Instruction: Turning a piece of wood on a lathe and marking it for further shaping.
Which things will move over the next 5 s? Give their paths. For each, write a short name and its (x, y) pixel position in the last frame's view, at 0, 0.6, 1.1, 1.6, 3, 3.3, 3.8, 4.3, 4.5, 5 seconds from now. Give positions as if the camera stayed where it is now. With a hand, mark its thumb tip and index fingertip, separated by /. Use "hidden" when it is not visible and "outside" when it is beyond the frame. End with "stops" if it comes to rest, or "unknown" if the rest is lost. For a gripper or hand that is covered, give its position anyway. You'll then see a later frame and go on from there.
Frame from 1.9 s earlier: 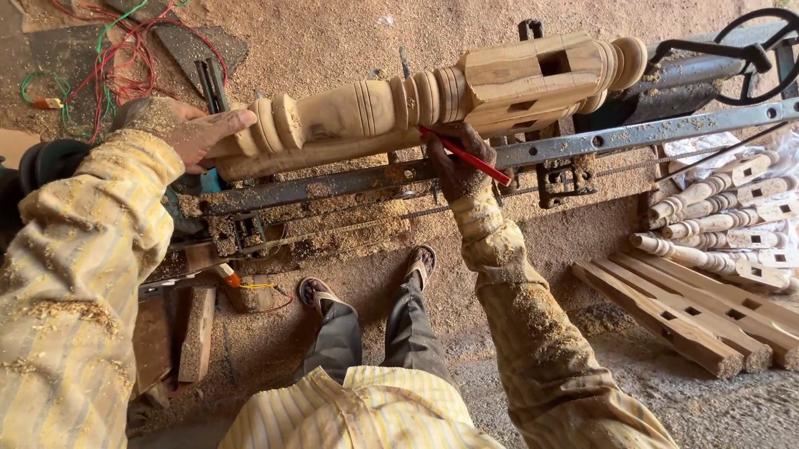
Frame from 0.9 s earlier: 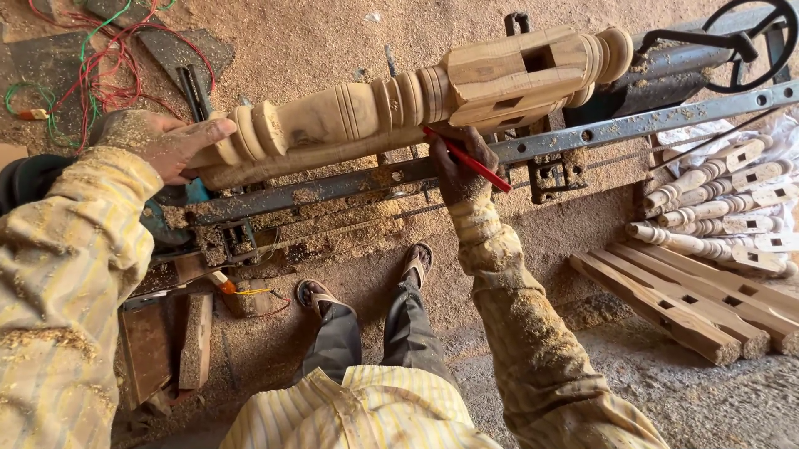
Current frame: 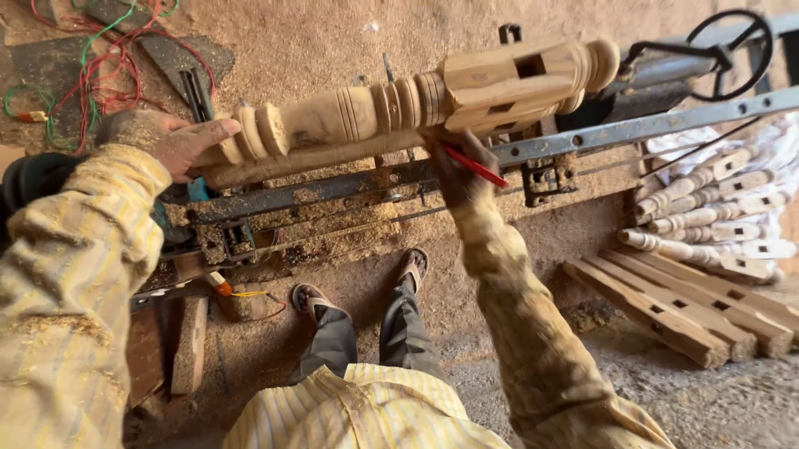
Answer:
carved wooden leg: (412, 102) (401, 116) (506, 326) (550, 339) (511, 344) stops
red pencil: (472, 165) (532, 74) (566, 326) (575, 347) (276, 225) (271, 219) (265, 220) (276, 224) (280, 219) (280, 217)
partly turned wooden workpiece: (378, 147) (378, 147) (378, 147) (378, 147) (387, 126) (388, 115) (395, 126) (405, 129) (399, 118) (405, 118)
left hand: (234, 126)/(222, 142) (255, 135)/(234, 153) (359, 341)/(333, 315) (297, 405)/(286, 407) outside (37, 236)/outside (65, 219)/(14, 212) (61, 216)/(12, 206) stops
right hand: (431, 141)/(436, 125) (530, 138)/(503, 98) (532, 337)/(526, 339) (575, 346)/(572, 350) (268, 210)/(259, 187) (262, 202)/(253, 178) (254, 203)/(248, 184) (267, 205)/(259, 184) (270, 201)/(263, 179) (272, 197)/(262, 175)

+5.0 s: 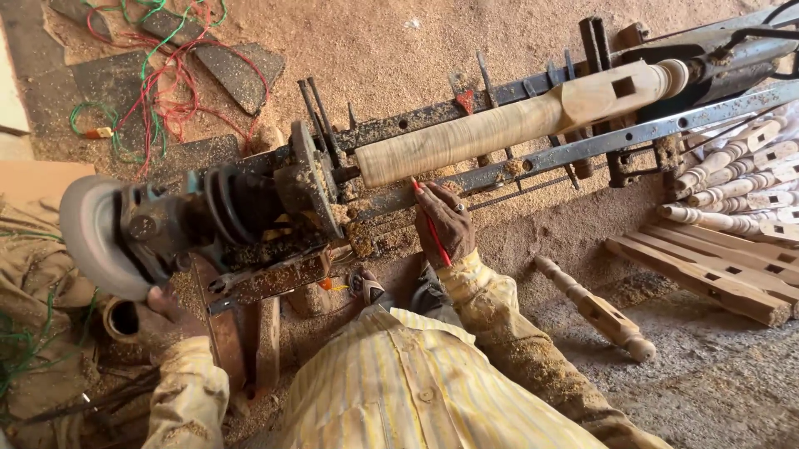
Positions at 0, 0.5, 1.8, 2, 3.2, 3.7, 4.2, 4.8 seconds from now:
red pencil: (432, 223) (431, 229) (454, 230) (461, 221) (463, 214) (463, 215) (492, 198) (542, 184)
grey lathe flywheel: (92, 237) (111, 269) (121, 275) (122, 264) (115, 257) (94, 246) (146, 242) hidden
left hand: (194, 249)/(154, 242) (202, 235)/(165, 224) (221, 219)/(192, 206) (221, 217)/(193, 204) (239, 187)/(218, 172) (243, 175)/(224, 159) (292, 133)/(269, 110) (428, 133)/(400, 109)
right hand: (419, 206)/(416, 187) (417, 215)/(415, 197) (441, 208)/(439, 193) (447, 211)/(445, 194) (448, 199)/(448, 182) (449, 197)/(447, 180) (475, 187)/(473, 169) (529, 173)/(528, 149)

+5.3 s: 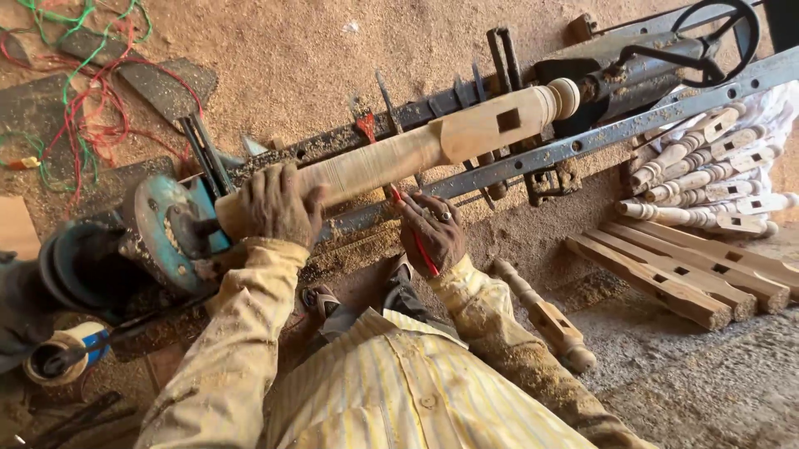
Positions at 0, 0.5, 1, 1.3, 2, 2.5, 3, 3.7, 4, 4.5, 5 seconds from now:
red pencil: (415, 232) (414, 231) (425, 234) (422, 232) (424, 233) (432, 232) (432, 227) (446, 221) (446, 217) (451, 234) (447, 216)
partly turned wooden workpiece: (406, 155) (403, 158) (402, 153) (402, 153) (403, 158) (405, 156) (405, 154) (403, 155) (404, 152) (395, 168) (345, 143)
left hand: (324, 180)/(296, 176) (320, 153)/(311, 168) (308, 147)/(293, 177) (312, 145)/(293, 176) (315, 154)/(300, 164) (308, 147)/(290, 169) (308, 173)/(291, 182) (303, 142)/(287, 174) (310, 141)/(291, 177) (312, 172)/(297, 180) (359, 119)/(351, 114)
right hand: (405, 219)/(399, 198) (404, 217)/(397, 195) (411, 222)/(410, 202) (408, 219)/(407, 199) (410, 221)/(407, 198) (420, 221)/(416, 200) (421, 217)/(417, 197) (432, 210)/(433, 189) (433, 204)/(432, 184) (453, 171)/(447, 149) (578, 135)/(586, 106)

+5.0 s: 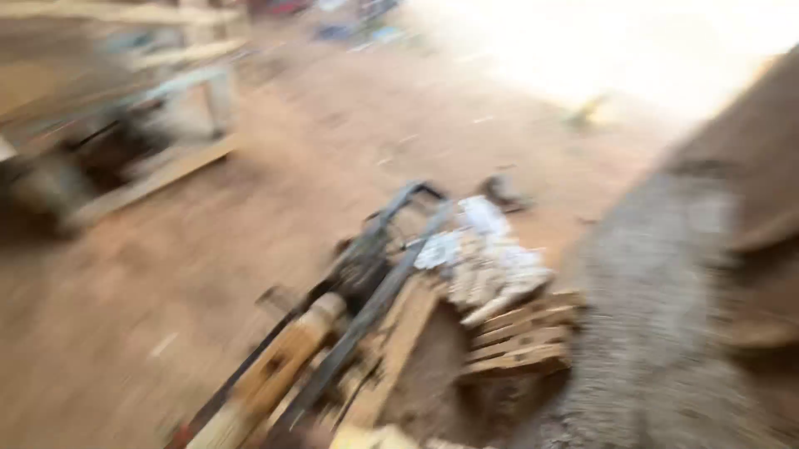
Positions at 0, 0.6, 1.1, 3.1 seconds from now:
red pencil: (365, 394) (360, 380) (357, 386) outside
partly turned wooden workpiece: (262, 380) (306, 342) (305, 350) hidden
left hand: (266, 353)/(259, 352) (210, 384)/(208, 382) (215, 391)/(208, 393) unknown
right hand: (419, 281)/(410, 264) (356, 377)/(339, 365) (345, 385)/(329, 369) outside

